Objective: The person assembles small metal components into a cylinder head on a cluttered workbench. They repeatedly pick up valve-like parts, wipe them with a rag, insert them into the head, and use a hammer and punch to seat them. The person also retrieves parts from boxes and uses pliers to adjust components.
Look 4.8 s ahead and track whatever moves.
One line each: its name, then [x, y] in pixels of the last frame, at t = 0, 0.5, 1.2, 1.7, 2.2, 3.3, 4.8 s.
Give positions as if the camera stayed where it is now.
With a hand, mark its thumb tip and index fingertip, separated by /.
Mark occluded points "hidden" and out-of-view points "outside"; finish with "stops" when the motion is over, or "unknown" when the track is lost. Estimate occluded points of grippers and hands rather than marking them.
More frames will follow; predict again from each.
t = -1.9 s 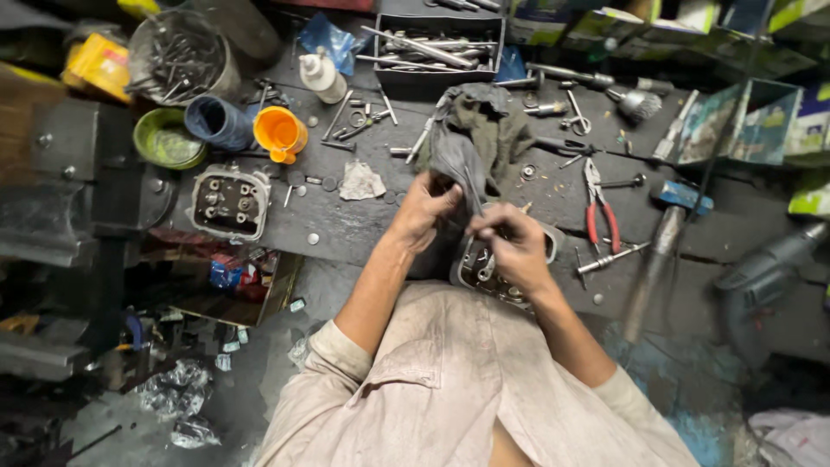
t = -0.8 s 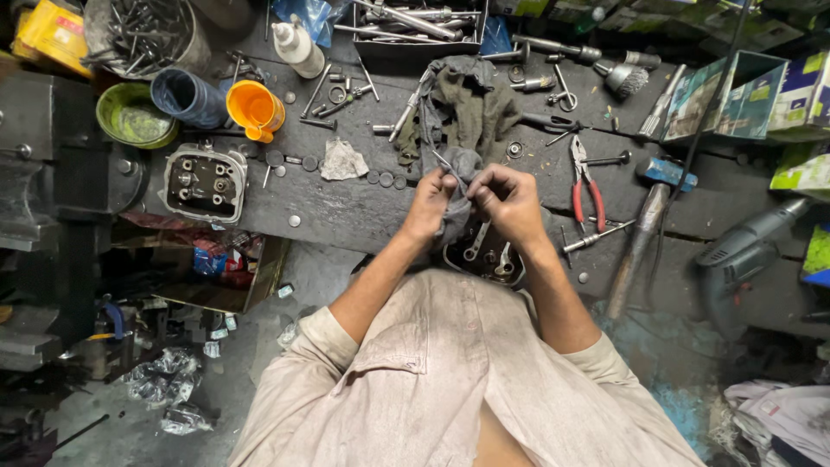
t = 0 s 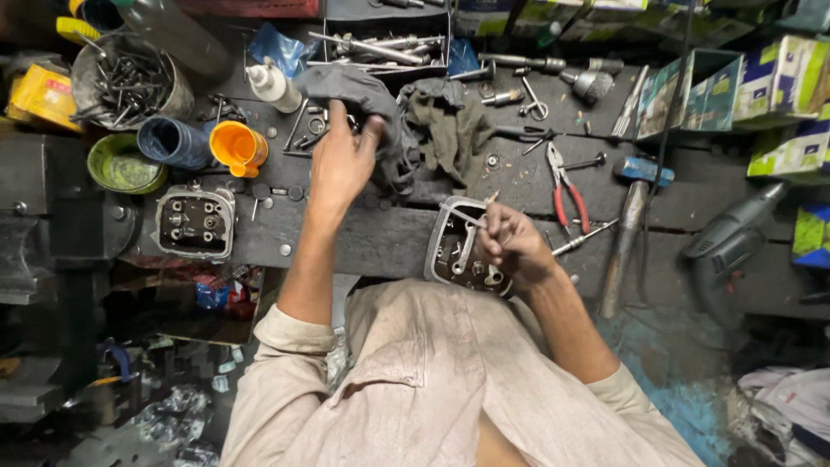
steel engine valve: [468, 218] [449, 208] [439, 206] [435, 204] [432, 204] hidden [476, 199]
small metal valve guide sleeve: hidden [414, 189] [400, 185] [422, 194] [417, 191] hidden [434, 193]
left hand: [371, 125]/[342, 123] [417, 191]/[418, 181] [407, 189]/[415, 185] [428, 206]/[437, 198] [418, 194]/[418, 189] [499, 198]/[496, 179] [454, 194]/[451, 182]
right hand: [497, 251]/[497, 232] [487, 218]/[480, 230] [471, 218]/[468, 231] [464, 235]/[449, 230] [468, 245]/[446, 233] [468, 176]/[512, 172] [515, 195]/[510, 217]

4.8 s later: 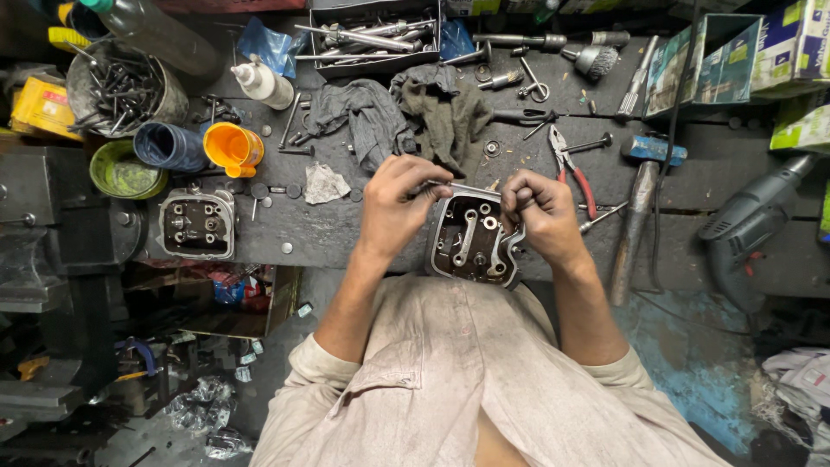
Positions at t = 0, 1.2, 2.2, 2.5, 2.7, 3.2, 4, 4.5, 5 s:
steel engine valve: [472, 189] [427, 187] hidden hidden hidden [475, 181] [479, 189] [491, 191] [462, 175]
small metal valve guide sleeve: [428, 185] [398, 165] [453, 220] [446, 199] [442, 189] [436, 172] hidden hidden [444, 163]
left hand: [449, 186]/[444, 174] [399, 173]/[402, 157] [444, 237]/[463, 183] [478, 218]/[442, 216] [416, 261]/[415, 249] [445, 178]/[449, 164] [453, 191]/[453, 172] [465, 191]/[464, 173] [460, 178]/[465, 166]
right hand: [514, 183]/[510, 206] [473, 231]/[453, 220] [472, 216]/[495, 176] [465, 206]/[478, 178] [466, 163]/[450, 153] [518, 182]/[507, 198] [527, 191]/[513, 204] [544, 192]/[520, 195] [485, 193]/[480, 199]

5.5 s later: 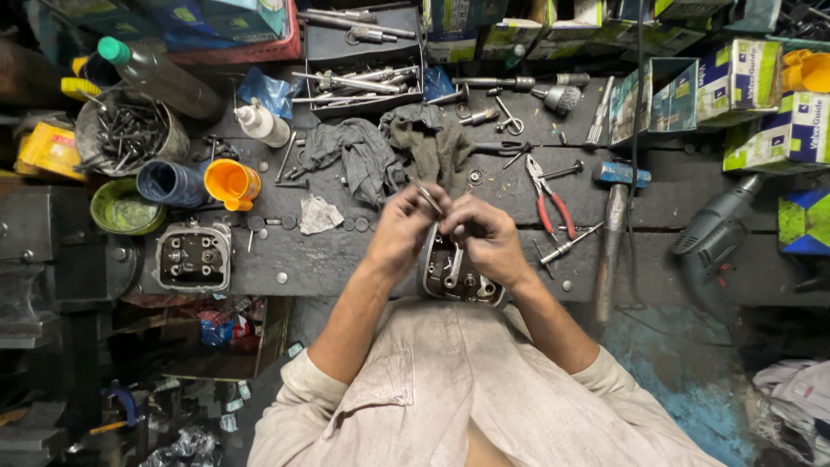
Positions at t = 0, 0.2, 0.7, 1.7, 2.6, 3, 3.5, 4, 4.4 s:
steel engine valve: [437, 208] [430, 207] [435, 192] hidden [544, 154] [449, 208] [453, 202] [448, 210] [428, 205]
small metal valve guide sleeve: [427, 196] [416, 194] [427, 184] [442, 209] [418, 193] [410, 188] [407, 189] stops
left hand: [432, 201]/[437, 190] [426, 194]/[425, 191] [419, 189]/[433, 182] [441, 214]/[446, 180] [390, 199]/[404, 192] [419, 187]/[422, 177] [421, 201]/[424, 186] [420, 213]/[430, 199] [405, 192]/[399, 176]
right hand: [467, 236]/[448, 229] [466, 237]/[444, 229] [468, 225]/[447, 210] [458, 211]/[466, 178] [542, 152]/[545, 136] [490, 215]/[472, 221] [485, 202]/[479, 218] [482, 213]/[473, 227] [458, 220]/[450, 230]

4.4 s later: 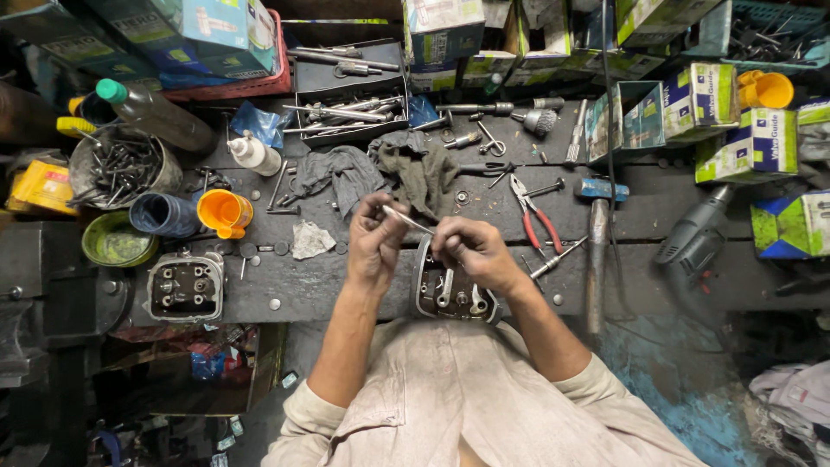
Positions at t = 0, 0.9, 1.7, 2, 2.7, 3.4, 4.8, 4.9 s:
steel engine valve: [418, 226] [425, 230] [430, 219] [427, 198] [425, 207] hidden [434, 218] [432, 217]
small metal valve guide sleeve: [393, 213] [416, 222] [422, 210] [422, 191] [411, 193] hidden [399, 214] [399, 213]
left hand: [395, 214]/[388, 199] [411, 218]/[418, 215] [428, 212]/[436, 208] [422, 196]/[439, 203] [419, 195]/[431, 185] [445, 223]/[463, 196] [405, 218]/[407, 208] [406, 217]/[407, 207]
right hand: [447, 239]/[440, 249] [442, 247]/[436, 250] [445, 230]/[441, 240] [440, 231]/[447, 234] [447, 230]/[445, 237] [456, 232]/[468, 210] [475, 214]/[469, 231] [470, 215]/[465, 233]

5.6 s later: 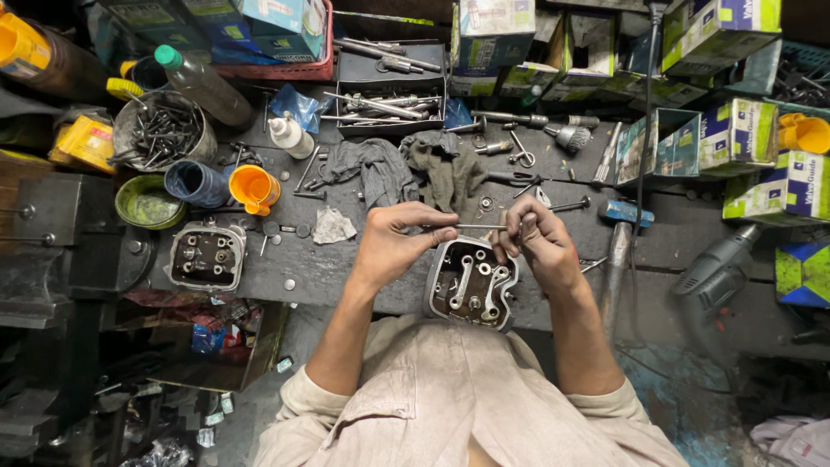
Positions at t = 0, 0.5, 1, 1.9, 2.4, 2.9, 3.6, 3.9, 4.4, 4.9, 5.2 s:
gray rag: [371, 170] [371, 170] [371, 170] [371, 170] [371, 170] [361, 177] [367, 199] [372, 198] [376, 196] [383, 192] [384, 190]
steel engine valve: [480, 227] [474, 222] [477, 221] [488, 215] [481, 217] [435, 211] [375, 203] [378, 198] [380, 197] [416, 226] [441, 217]
small metal valve guide sleeve: [448, 211] [465, 213] [466, 212] [380, 195] [350, 190] [344, 192] hidden hidden hidden hidden hidden
left hand: [454, 235]/[454, 216] [468, 227]/[468, 200] [477, 224]/[482, 216] [460, 198]/[448, 204] [364, 192]/[348, 186] [366, 186]/[349, 192] [374, 208]/[367, 211] [391, 212]/[391, 207] [401, 208]/[389, 210] [387, 190]/[390, 186] [389, 211]/[367, 188]
right hand: [527, 218]/[513, 234] [485, 247]/[480, 253] [486, 230]/[489, 229] [486, 218]/[489, 208] [472, 225]/[469, 206] [434, 228]/[424, 211] [404, 219]/[392, 216] [401, 211]/[393, 214] [406, 216]/[397, 218] [441, 234]/[440, 243] [462, 232]/[459, 238]

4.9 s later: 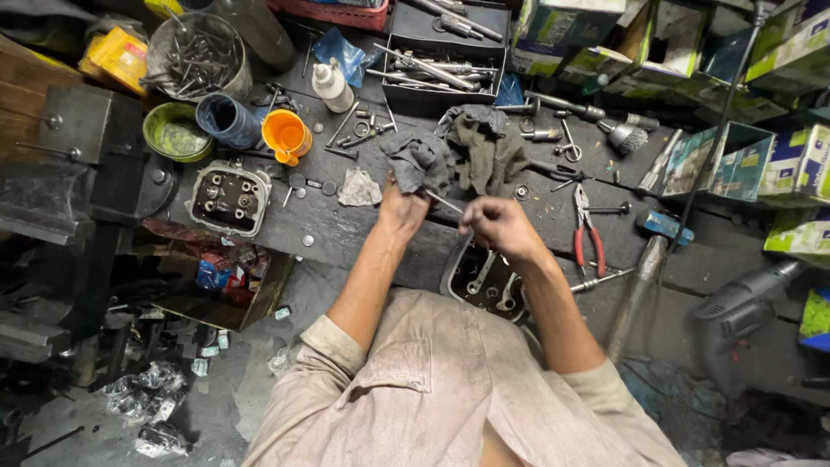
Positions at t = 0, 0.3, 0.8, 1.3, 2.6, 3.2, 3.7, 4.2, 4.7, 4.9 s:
gray rag: [419, 162] [420, 160] [399, 155] stops
steel engine valve: [445, 202] [473, 198] [483, 193] [475, 202] [478, 203] [476, 207] [481, 218] [478, 217] hidden hidden
small metal valve guide sleeve: hidden hidden hidden [437, 187] [446, 184] [447, 187] [462, 205] [471, 205] [497, 214] [503, 242]
left hand: [420, 160]/[424, 156] [419, 182]/[400, 155] [376, 162]/[345, 155] [441, 194]/[449, 193] [444, 185]/[457, 183] [449, 192]/[461, 188] [481, 214]/[480, 209] [478, 216]/[475, 205] [498, 209]/[511, 195] [503, 248]/[512, 212]
right hand: [468, 216]/[466, 224] [492, 217]/[487, 223] [501, 210]/[494, 215] [511, 213]/[508, 224] [511, 213]/[507, 229] [504, 220]/[504, 235] [499, 229]/[493, 239] [493, 240]/[482, 240] [494, 223]/[528, 209] [498, 248]/[536, 228]

